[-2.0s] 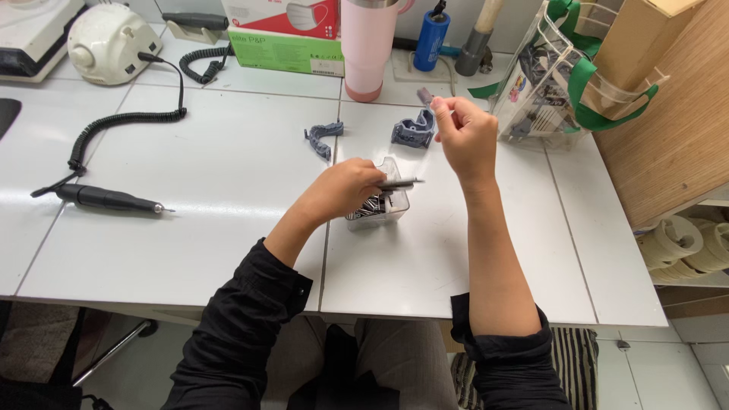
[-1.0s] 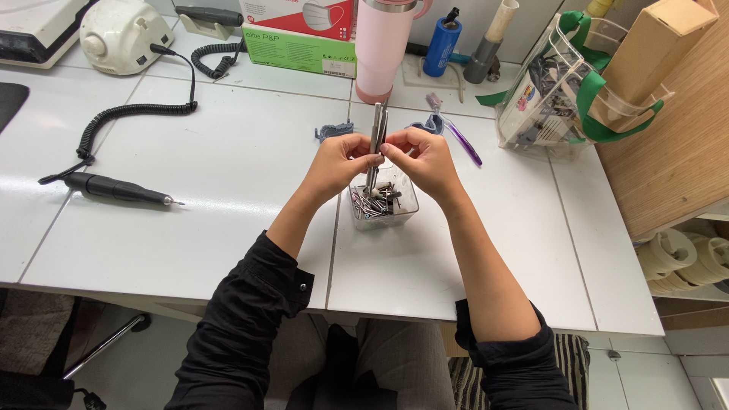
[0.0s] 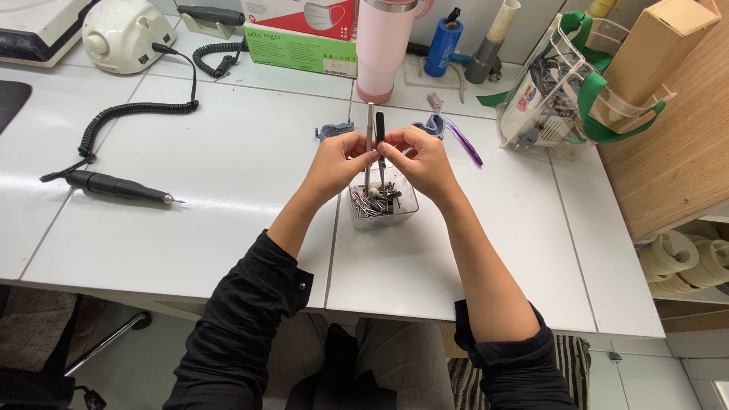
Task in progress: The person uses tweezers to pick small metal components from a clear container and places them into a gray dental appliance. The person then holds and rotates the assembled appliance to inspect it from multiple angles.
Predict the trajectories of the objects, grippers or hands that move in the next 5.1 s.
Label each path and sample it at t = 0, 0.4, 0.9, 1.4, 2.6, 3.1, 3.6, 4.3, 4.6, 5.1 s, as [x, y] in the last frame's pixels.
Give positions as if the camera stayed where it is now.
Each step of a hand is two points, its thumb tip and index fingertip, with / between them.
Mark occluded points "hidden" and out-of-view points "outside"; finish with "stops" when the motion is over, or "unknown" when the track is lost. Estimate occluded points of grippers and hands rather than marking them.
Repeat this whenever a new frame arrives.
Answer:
curved metal tweezers: [380, 142] [391, 138] [414, 127] [423, 118] [434, 116] [447, 107] [417, 184] [413, 185] [411, 185] [405, 186]
thick metal wax knife: [369, 146] [362, 142] [353, 138] [349, 136] [339, 128] [318, 110] [319, 113] [340, 121] [343, 122] [354, 134]
thin metal carver: [376, 151] [373, 154] [366, 152] [361, 151] [358, 143] [341, 118] [341, 122] [358, 138] [361, 140] [364, 136]
left hand: [379, 153]/[377, 151] [372, 150]/[370, 148] [363, 142]/[363, 140] [358, 140]/[358, 140] [348, 128]/[349, 126] [329, 111]/[329, 108] [327, 110]/[329, 106] [352, 125]/[354, 119] [355, 126]/[357, 119] [369, 139]/[363, 136]
right hand: [382, 147]/[382, 143] [390, 137]/[392, 133] [420, 118]/[418, 119] [428, 112]/[427, 109] [433, 110]/[433, 105] [436, 109]/[436, 100] [410, 173]/[414, 165] [367, 159]/[366, 147] stops

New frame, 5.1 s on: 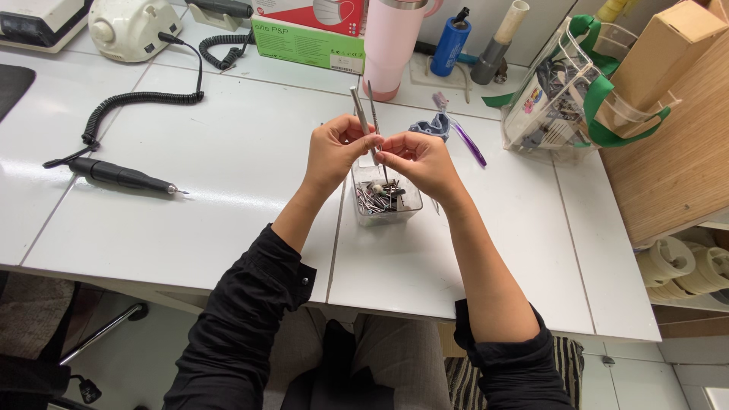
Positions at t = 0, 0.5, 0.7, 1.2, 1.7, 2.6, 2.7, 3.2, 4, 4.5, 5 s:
thick metal wax knife: [366, 130] [373, 140] [377, 139] [434, 175] [433, 183] stops
thin metal carver: [377, 132] [378, 140] [382, 139] [439, 180] stops
brown wheel brush bur: hidden hidden hidden hidden hidden [393, 157] [395, 154] [398, 155] [388, 143] [381, 133] [352, 111]
left hand: [378, 136]/[372, 133] [386, 145]/[376, 145] [384, 142]/[378, 142] [383, 141]/[389, 135] [383, 160]/[395, 157] [366, 149]/[391, 135] [373, 156]/[393, 140] [393, 159]/[393, 152] [380, 143]/[381, 141] [385, 149]/[389, 132] [356, 112]/[360, 119]
right hand: [380, 156]/[379, 149] [380, 156]/[382, 150] [382, 157]/[384, 149] [435, 184]/[442, 182] [428, 152]/[436, 147] [412, 138]/[411, 142] [420, 131]/[415, 136] [415, 134]/[410, 139] [389, 147]/[395, 139] [383, 147]/[388, 139] [377, 192]/[392, 185]

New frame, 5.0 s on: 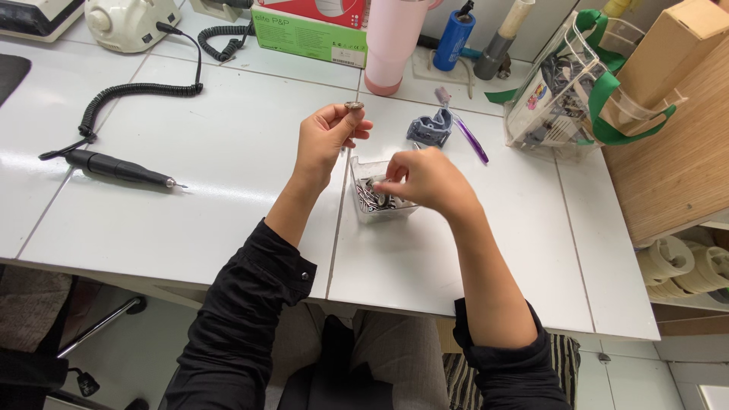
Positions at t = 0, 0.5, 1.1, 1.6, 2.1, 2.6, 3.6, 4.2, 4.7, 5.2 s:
brown wheel brush bur: [354, 107] [362, 105] [387, 130] [357, 106] [362, 110] [361, 118] [338, 105] [341, 110] [336, 108] [343, 110]
dark polishing wheel bur: [380, 197] [377, 193] [400, 138] [371, 108] [374, 111] [379, 116] [353, 101] [354, 108] [349, 107] [357, 109]
white-tipped polishing bur: [377, 185] [377, 185] [377, 185] [378, 187] [379, 189] [386, 139] [367, 104] [364, 111] [358, 110] [367, 113]
left hand: [359, 108]/[362, 115] [364, 117]/[369, 116] [386, 144]/[393, 140] [366, 120]/[372, 117] [372, 131]/[378, 120] [374, 132]/[380, 120] [359, 118]/[363, 113] [360, 123]/[367, 120] [355, 121]/[362, 123] [362, 124]/[369, 121]
right hand: [379, 190]/[394, 183] [379, 193]/[382, 181] [409, 132]/[420, 135] [379, 188]/[380, 175] [383, 197]/[378, 193] [398, 131]/[395, 123] [372, 185]/[374, 180] [376, 192]/[374, 188] [382, 194]/[383, 191] [383, 195]/[380, 187]

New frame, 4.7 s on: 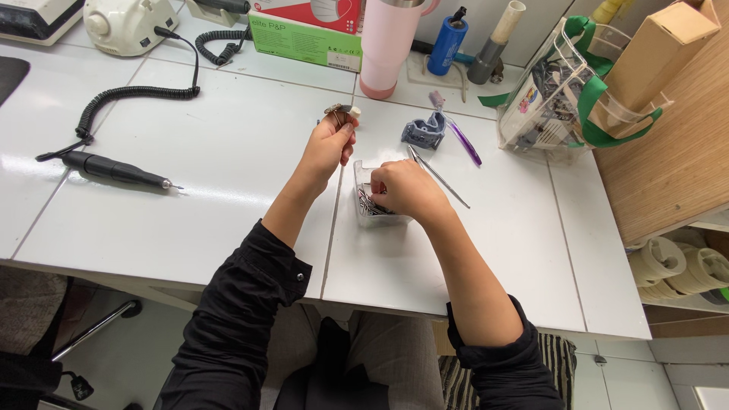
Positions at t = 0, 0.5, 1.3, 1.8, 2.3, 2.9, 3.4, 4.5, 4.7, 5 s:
thick metal wax knife: [412, 156] [412, 156] [412, 156] [412, 156] [412, 156] [412, 156] [412, 156] [412, 156] [412, 156] [422, 179]
brown wheel brush bur: [333, 110] [340, 113] [356, 123] [359, 138] [347, 138] [348, 138] [356, 146] hidden hidden hidden
dark polishing wheel bur: [345, 109] [353, 112] [373, 120] [372, 127] [357, 119] [357, 119] [368, 129] hidden hidden hidden
white-tipped polishing bur: [354, 113] [364, 116] [385, 123] [377, 121] [369, 119] [369, 118] [379, 126] hidden hidden hidden
small thin metal bur: hidden [381, 194] [389, 135] [385, 129] [377, 120] [377, 121] [386, 132] hidden hidden hidden
left hand: [351, 124]/[358, 125] [358, 126]/[365, 124] [376, 137]/[383, 132] [382, 146]/[388, 140] [373, 134]/[375, 130] [373, 134]/[375, 130] [377, 143]/[378, 137] [382, 180]/[383, 180] [383, 177]/[386, 176] [381, 149]/[388, 142]
right hand: [379, 196]/[379, 193] [379, 197]/[376, 189] [397, 127]/[406, 127] [392, 129]/[402, 132] [384, 178]/[386, 171] [367, 198]/[375, 195] [384, 166]/[394, 168] [430, 148]/[431, 162] [426, 170]/[434, 169] [429, 177]/[430, 173]

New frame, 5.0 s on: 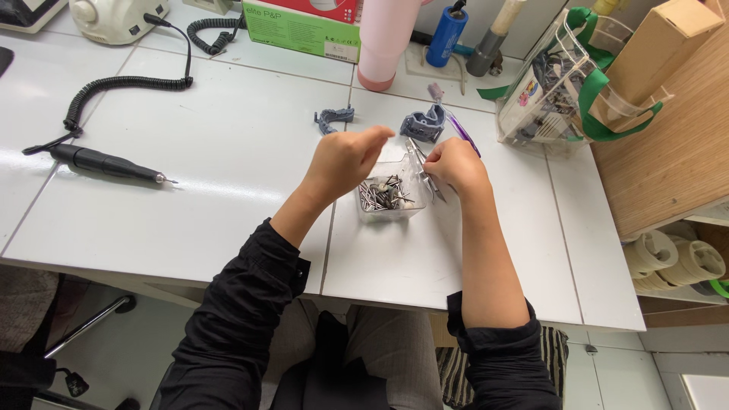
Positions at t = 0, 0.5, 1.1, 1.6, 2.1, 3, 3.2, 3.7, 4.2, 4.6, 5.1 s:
thick metal wax knife: [427, 171] [426, 172] [427, 181] [408, 140] [370, 167] [367, 171] stops
thin metal carver: [451, 186] [451, 186] [451, 186] [451, 186] [451, 186] [451, 186] [451, 186] [440, 173] [443, 182] [442, 92] [392, 137]
left hand: [381, 142]/[389, 134] [354, 132]/[372, 127] [352, 136]/[368, 133] [346, 131]/[362, 129] [345, 130]/[360, 127] [340, 122]/[351, 124] [340, 121]/[351, 124] [341, 121]/[352, 124] [340, 126]/[353, 126] [350, 129]/[361, 127] [348, 116]/[356, 111]
right hand: [428, 170]/[429, 166] [417, 163]/[422, 158] [412, 164]/[423, 159] [421, 113]/[419, 110] [367, 155]/[374, 143] [364, 172]/[366, 155] [367, 173]/[368, 158] [436, 164]/[440, 162] [433, 169]/[444, 169] [447, 107]/[446, 96] [394, 129]/[401, 103]

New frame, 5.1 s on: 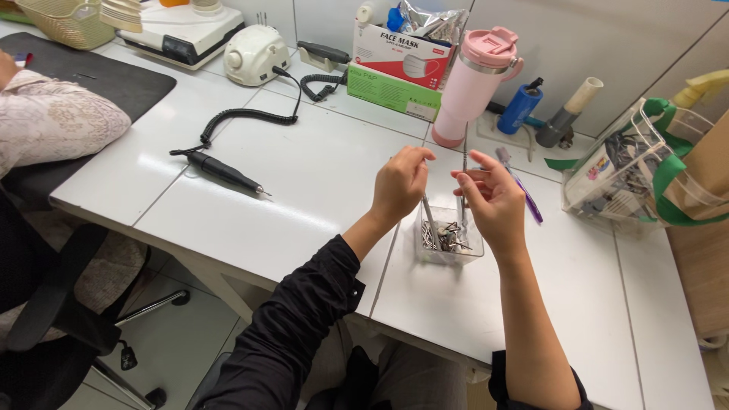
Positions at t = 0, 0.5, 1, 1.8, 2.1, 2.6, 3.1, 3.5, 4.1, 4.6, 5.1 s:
curved metal tweezers: [460, 214] [460, 214] [460, 214] [460, 214] [460, 214] [465, 214] [481, 222] [528, 160] [479, 166] [483, 169] [484, 169]
thin metal carver: [465, 182] [449, 199] [437, 208] [432, 214] stops
left hand: [421, 162]/[430, 158] [416, 161]/[425, 159] [417, 162]/[425, 160] [414, 160]/[424, 160] [414, 160]/[423, 159] [413, 159]/[422, 160] [412, 159]/[422, 160] [411, 153]/[422, 144] [452, 178]/[447, 178] [432, 159]/[440, 155] [423, 148]/[430, 158]
right hand: [462, 178]/[471, 157] [448, 194]/[445, 193] [433, 206]/[435, 206] [427, 213]/[434, 206] [464, 183]/[465, 187] [462, 209]/[474, 210] [475, 209]/[483, 204] [539, 155]/[543, 158] [496, 160]/[497, 157] [476, 172]/[475, 162] [484, 169]/[481, 160]

